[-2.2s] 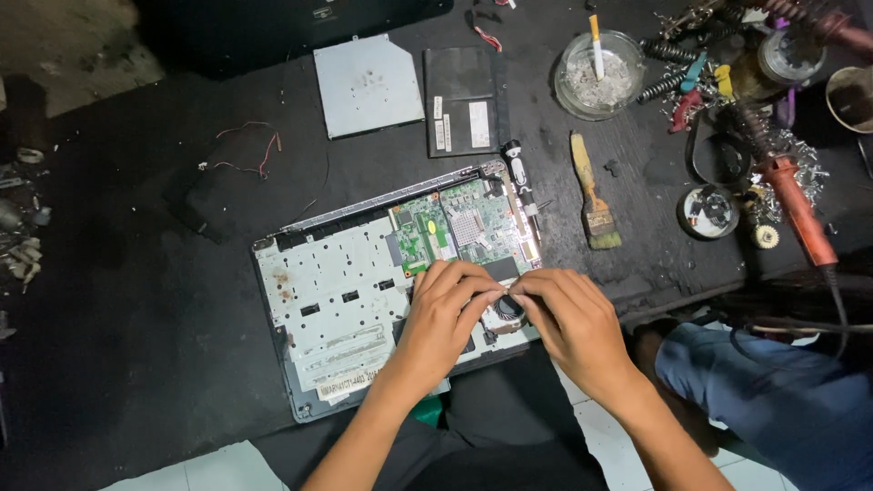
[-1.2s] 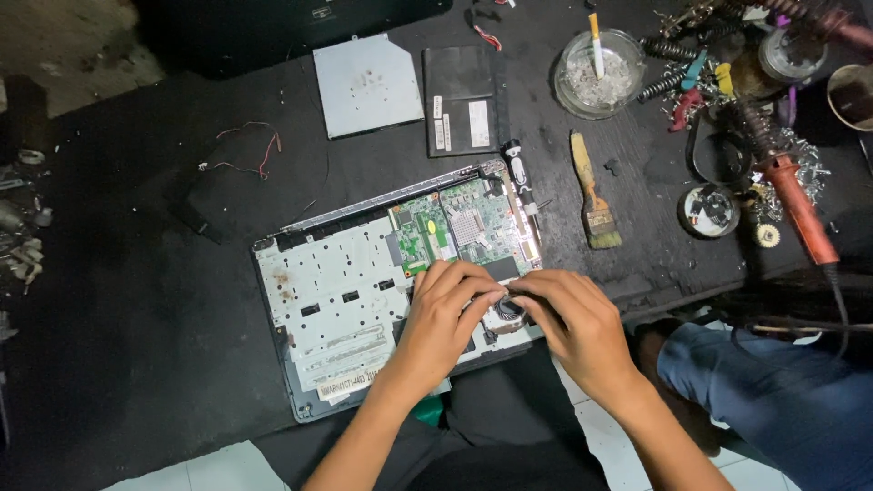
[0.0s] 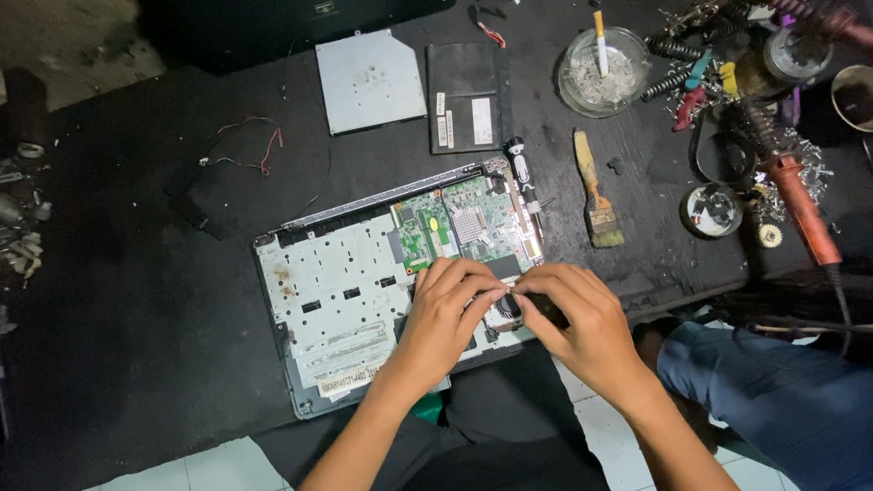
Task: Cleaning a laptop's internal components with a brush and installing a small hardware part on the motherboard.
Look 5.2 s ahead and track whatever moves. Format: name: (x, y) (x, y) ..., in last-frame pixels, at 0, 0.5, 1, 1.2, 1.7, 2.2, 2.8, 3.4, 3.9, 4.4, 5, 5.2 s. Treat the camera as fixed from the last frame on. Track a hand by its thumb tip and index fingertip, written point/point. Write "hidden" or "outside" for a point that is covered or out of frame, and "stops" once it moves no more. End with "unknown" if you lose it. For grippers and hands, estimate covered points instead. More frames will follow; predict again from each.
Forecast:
left hand: (499, 292)/(502, 296) (500, 292)/(503, 296) (499, 292)/(501, 296) (499, 292)/(501, 294) (497, 289)/(505, 284) (502, 295)/(501, 283) (509, 301)/(514, 274) stops
right hand: (519, 299)/(514, 289) (521, 298)/(515, 291) (519, 298)/(515, 290) (518, 299)/(515, 289) (539, 289)/(533, 271) (556, 283)/(525, 265) (569, 291)/(531, 270) (560, 270)/(550, 251) (548, 269)/(533, 257) (542, 267)/(534, 260) stops

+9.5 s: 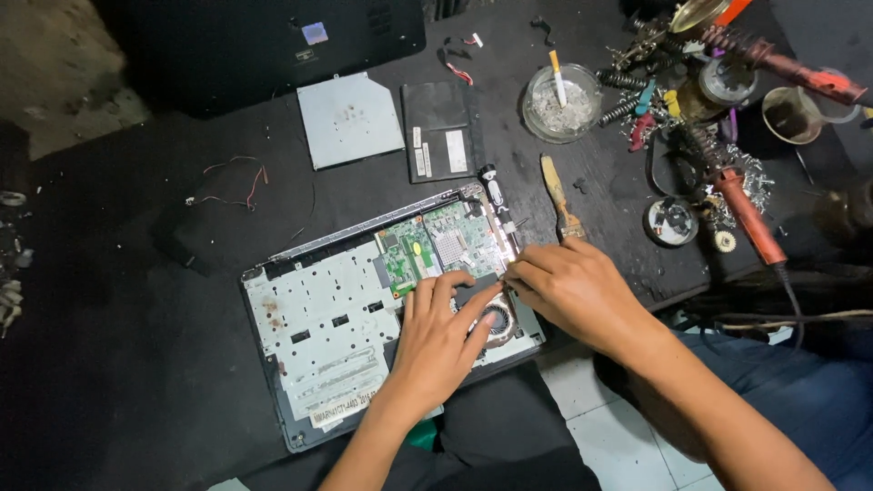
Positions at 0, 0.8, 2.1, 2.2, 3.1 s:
left hand: (489, 317)/(495, 286) (494, 318)/(489, 295) (511, 336)/(494, 293) (506, 329)/(493, 293) (501, 326)/(488, 296)
right hand: (514, 284)/(519, 278) (536, 290)/(531, 273) (495, 409)/(488, 403) stops

